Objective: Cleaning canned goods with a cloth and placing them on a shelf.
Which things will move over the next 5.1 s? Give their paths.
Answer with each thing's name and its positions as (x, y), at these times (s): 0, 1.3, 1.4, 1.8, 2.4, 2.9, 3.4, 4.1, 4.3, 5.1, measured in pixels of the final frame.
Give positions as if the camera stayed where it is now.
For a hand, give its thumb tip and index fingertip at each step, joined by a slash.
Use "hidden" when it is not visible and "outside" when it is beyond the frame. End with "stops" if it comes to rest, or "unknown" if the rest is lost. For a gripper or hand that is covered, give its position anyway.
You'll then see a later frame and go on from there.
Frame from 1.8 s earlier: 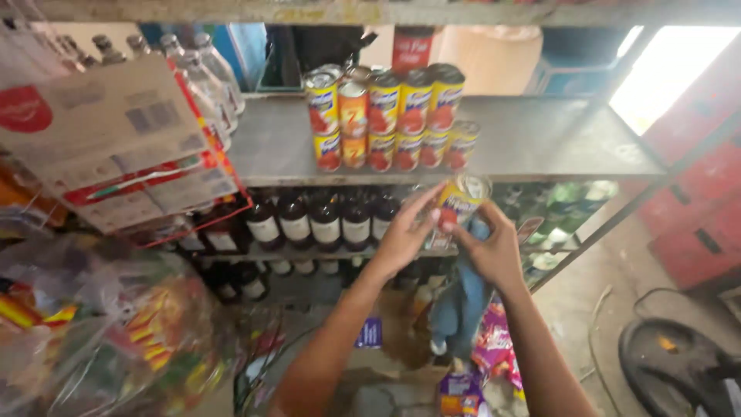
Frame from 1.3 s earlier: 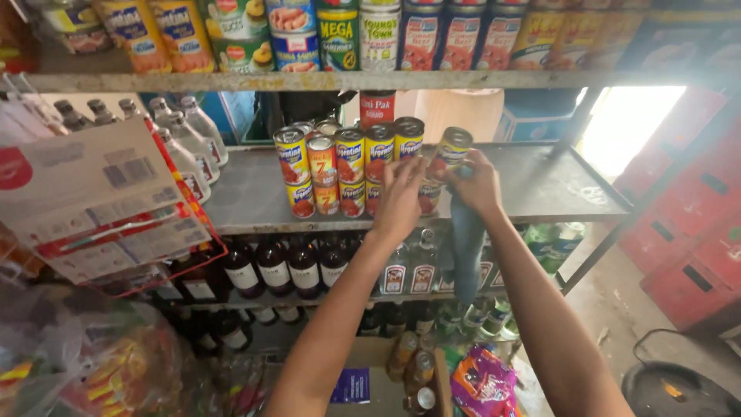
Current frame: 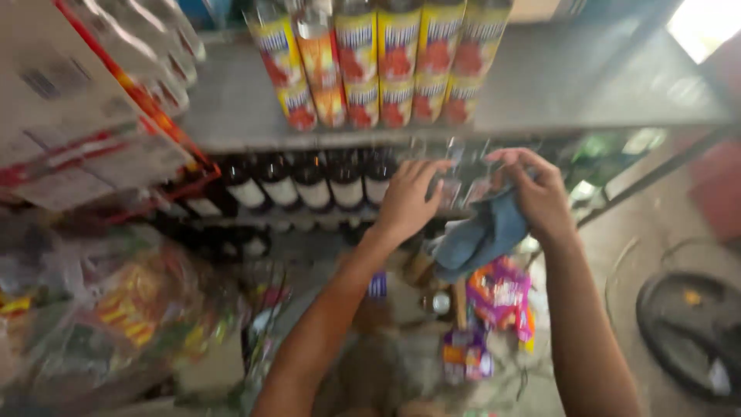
blue cloth: (484, 235) (451, 353) (451, 353) (447, 341) (426, 336) (409, 333) (347, 366) (375, 361) (386, 339) (378, 351)
yellow Argentina corned beef can: hidden (440, 309) (438, 312) (431, 300) (382, 310) (356, 311) (354, 293) (355, 302) (368, 312) (365, 309)
left hand: (440, 185)/(448, 163) (443, 326)/(431, 298) (445, 322)/(434, 301) (435, 304)/(423, 286) (356, 286)/(383, 270) (331, 284)/(357, 262) (323, 274)/(346, 251) (319, 275)/(348, 254) (346, 281)/(373, 257) (333, 280)/(352, 250)
right hand: (506, 160)/(492, 162) (452, 329)/(451, 303) (448, 330)/(446, 305) (458, 306)/(449, 302) (443, 302)/(446, 284) (453, 305)/(455, 276) (353, 339)/(344, 304) (362, 366)/(386, 312) (366, 353)/(406, 281) (371, 354)/(383, 329)

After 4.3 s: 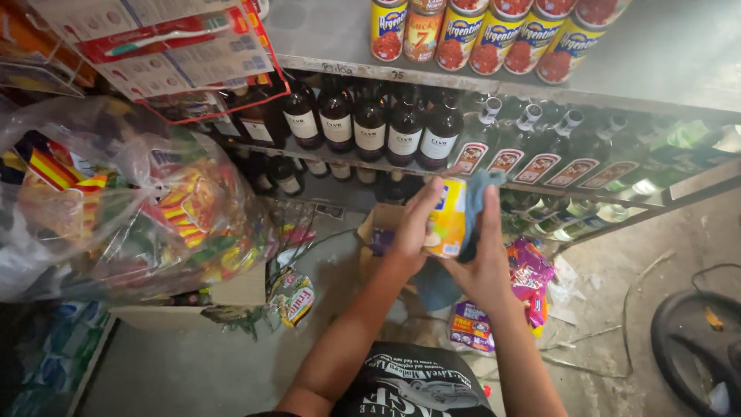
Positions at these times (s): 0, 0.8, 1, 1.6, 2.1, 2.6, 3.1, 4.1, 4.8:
blue cloth: (459, 243) (448, 251) (447, 245) (443, 240) (444, 264) (450, 246) (439, 258) (428, 255) (433, 254)
yellow Argentina corned beef can: (447, 217) (446, 213) (443, 212) (443, 200) (437, 198) (429, 202) (427, 199) (416, 197) (421, 194)
left hand: (436, 182)/(461, 169) (425, 178)/(443, 157) (421, 180)/(445, 167) (415, 175)/(439, 163) (422, 170)/(449, 166) (405, 180)/(432, 179) (405, 174)/(425, 175) (404, 174)/(431, 182) (404, 167)/(431, 180)
right hand: (433, 253)/(495, 193) (439, 254)/(462, 232) (438, 247)/(452, 216) (440, 254)/(443, 246) (436, 238)/(457, 210) (464, 218)/(475, 194) (460, 239)/(474, 196) (445, 243)/(452, 204) (450, 252)/(449, 224)

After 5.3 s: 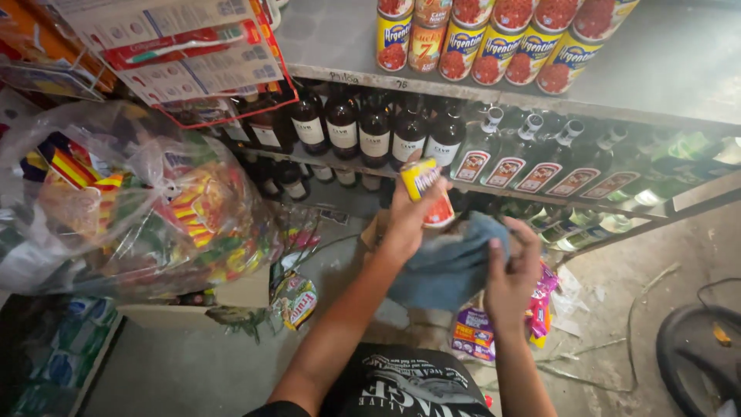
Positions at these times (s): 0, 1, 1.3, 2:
blue cloth: (449, 266) (444, 266) (468, 278) (474, 253)
yellow Argentina corned beef can: (427, 192) (430, 202) (434, 201) (466, 213)
left hand: (440, 184)/(424, 156) (447, 216)/(438, 176) (450, 214)/(442, 175) (474, 236)/(481, 183)
right hand: (489, 243)/(501, 221) (480, 244)/(483, 209) (506, 249)/(513, 240) (506, 216)/(530, 201)

